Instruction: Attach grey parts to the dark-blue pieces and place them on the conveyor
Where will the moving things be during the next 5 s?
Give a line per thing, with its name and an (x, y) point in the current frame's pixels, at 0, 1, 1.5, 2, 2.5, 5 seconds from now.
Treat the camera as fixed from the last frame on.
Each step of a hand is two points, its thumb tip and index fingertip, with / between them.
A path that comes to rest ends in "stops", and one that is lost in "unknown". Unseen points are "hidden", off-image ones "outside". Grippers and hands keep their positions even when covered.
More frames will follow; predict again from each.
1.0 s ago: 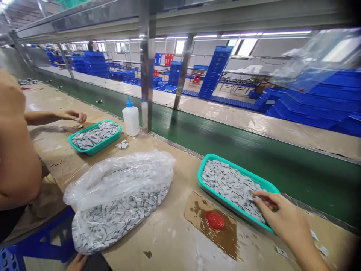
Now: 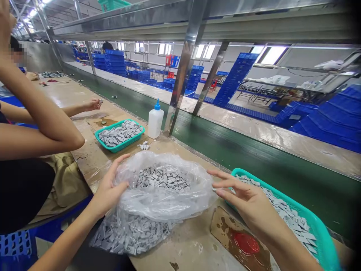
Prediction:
clear plastic bag of grey parts: (153, 199) (169, 168) (161, 174) stops
small flat grey part: (215, 190) (243, 189) (264, 188) outside outside outside
left hand: (130, 179)/(130, 156) (132, 162)/(137, 144) (201, 196)/(205, 171) outside outside outside
right hand: (214, 189)/(210, 187) (218, 146)/(215, 146) (275, 194)/(255, 185) outside outside outside

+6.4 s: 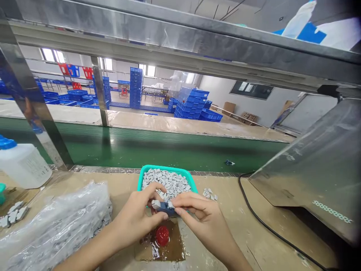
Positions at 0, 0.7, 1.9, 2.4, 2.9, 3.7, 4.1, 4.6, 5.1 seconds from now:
dark-blue piece with grey tip: (164, 206) (168, 207) hidden (73, 168) (73, 168) (73, 168) (73, 168) (73, 168) hidden
dark-blue piece with grey tip: (229, 163) (229, 163) (229, 163) (208, 177) (164, 209) (152, 245) (158, 213) (158, 207) (161, 217)
small flat grey part: (170, 203) (173, 217) hidden hidden hidden hidden hidden hidden hidden
small flat grey part: hidden hidden hidden hidden hidden (170, 245) (182, 237) (179, 248) (180, 251)
left hand: (164, 213)/(167, 193) (171, 205)/(173, 203) (170, 149)/(170, 143) (212, 167)/(211, 164) (185, 203)/(180, 199) (170, 234)/(166, 245) (171, 216)/(170, 209) (163, 208)/(164, 200) (167, 222)/(161, 209)
right hand: (178, 205)/(172, 207) (177, 221)/(172, 212) (186, 195)/(184, 195) (191, 187)/(186, 188) unknown

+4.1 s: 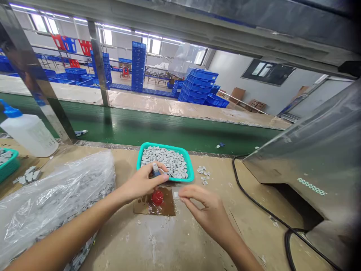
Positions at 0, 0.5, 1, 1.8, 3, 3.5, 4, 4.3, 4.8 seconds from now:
dark-blue piece with grey tip: (156, 170) (157, 168) (158, 174) (159, 179) (147, 139) (156, 128) (148, 130) (143, 131) (143, 131)
dark-blue piece with grey tip: (221, 145) (221, 145) (221, 145) (221, 145) (221, 145) (221, 145) (221, 145) (185, 129) (172, 181)
small flat grey part: (176, 194) (173, 206) (173, 207) (178, 189) hidden hidden hidden hidden hidden
small flat grey part: hidden hidden hidden hidden hidden hidden hidden (194, 160) (181, 187)
left hand: (168, 178)/(168, 174) (161, 173)/(162, 168) (164, 183)/(159, 173) (164, 187)/(164, 177) (139, 139)/(146, 137) (148, 126)/(154, 131) (155, 130)/(154, 127) (174, 131)/(173, 132) (181, 187)/(179, 183)
right hand: (183, 197)/(177, 200) (180, 206)/(174, 210) (181, 208)/(173, 213) (183, 194)/(179, 193) (184, 172)/(178, 164) (189, 170)/(181, 171) (190, 168)/(185, 172) (196, 165)/(189, 162) (185, 186)/(183, 185)

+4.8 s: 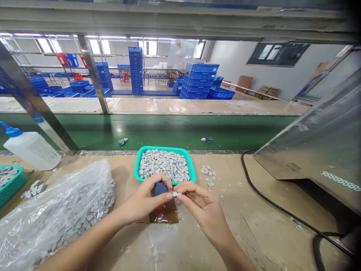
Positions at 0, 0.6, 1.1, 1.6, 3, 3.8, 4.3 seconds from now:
dark-blue piece with grey tip: (160, 189) (148, 194) (147, 198) (146, 196) (151, 200) (144, 195) (125, 164)
small flat grey part: (175, 193) (168, 197) (169, 204) (174, 211) (168, 197) (159, 192) hidden
left hand: (174, 193)/(173, 190) (169, 192)/(164, 199) (168, 200)/(166, 202) (162, 202)/(164, 190) (167, 203)/(169, 198) (163, 199)/(164, 191) (133, 154)/(138, 160)
right hand: (179, 192)/(177, 191) (173, 198)/(168, 199) (179, 206)/(172, 210) (179, 212)/(173, 215) (174, 202)/(169, 199) (167, 208)/(155, 194) (186, 176)/(177, 173)

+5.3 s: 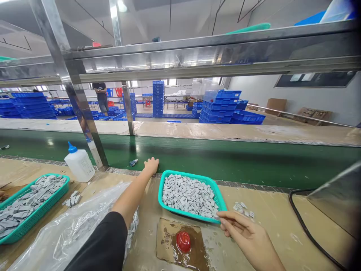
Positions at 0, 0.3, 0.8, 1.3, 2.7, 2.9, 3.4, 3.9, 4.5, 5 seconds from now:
dark-blue piece with grey tip: (170, 170) (163, 169) (161, 194) (161, 196) (158, 197) (160, 200) (173, 216) (175, 231) (173, 213) (172, 214)
small flat grey part: (217, 216) (221, 217) (223, 241) (201, 258) (224, 247) stops
small flat grey part: hidden hidden hidden hidden hidden hidden (187, 221) (187, 244) (201, 257) (199, 259)
left hand: (163, 160)/(161, 158) (166, 169)/(167, 166) (164, 195)/(166, 185) (164, 197)/(166, 187) (165, 203)/(165, 196) (166, 206)/(167, 200) (184, 220)/(182, 215) (196, 255)/(182, 237) (175, 218)/(180, 208) (177, 223)/(183, 208)
right hand: (221, 219)/(218, 216) (225, 223)/(223, 219) (226, 245)/(221, 244) (209, 261)/(203, 262) (211, 201)/(210, 208) (199, 198)/(205, 205) (199, 224)/(192, 231) (199, 255)/(184, 252) (210, 266)/(204, 267) (208, 266)/outside

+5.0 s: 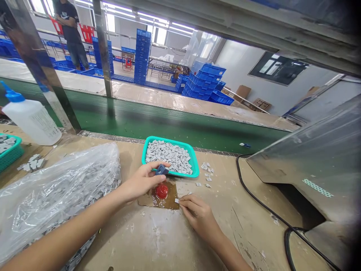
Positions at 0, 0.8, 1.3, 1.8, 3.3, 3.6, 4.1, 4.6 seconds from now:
dark-blue piece with grey tip: (161, 171) (167, 184) (168, 184) (158, 175) (108, 128) stops
dark-blue piece with grey tip: (245, 145) (245, 145) (245, 145) (245, 145) (245, 145) (230, 150) (203, 158) (167, 156)
small flat grey part: (177, 200) (186, 192) (176, 185) hidden hidden hidden hidden hidden
small flat grey part: hidden hidden hidden hidden (233, 182) (236, 181) (222, 179) (199, 191)
left hand: (166, 177)/(170, 166) (172, 191)/(175, 183) (174, 191)/(177, 187) (168, 173)/(169, 168) (214, 141)/(213, 137) (229, 143)/(227, 141) (187, 153)/(189, 144) (164, 153)/(169, 145)
right hand: (184, 204)/(179, 207) (195, 194)/(188, 196) (184, 188)/(178, 189) (177, 182)/(169, 177) (237, 181)/(232, 181) (243, 181)/(234, 176) (222, 185)/(219, 177) (197, 191)/(197, 193)

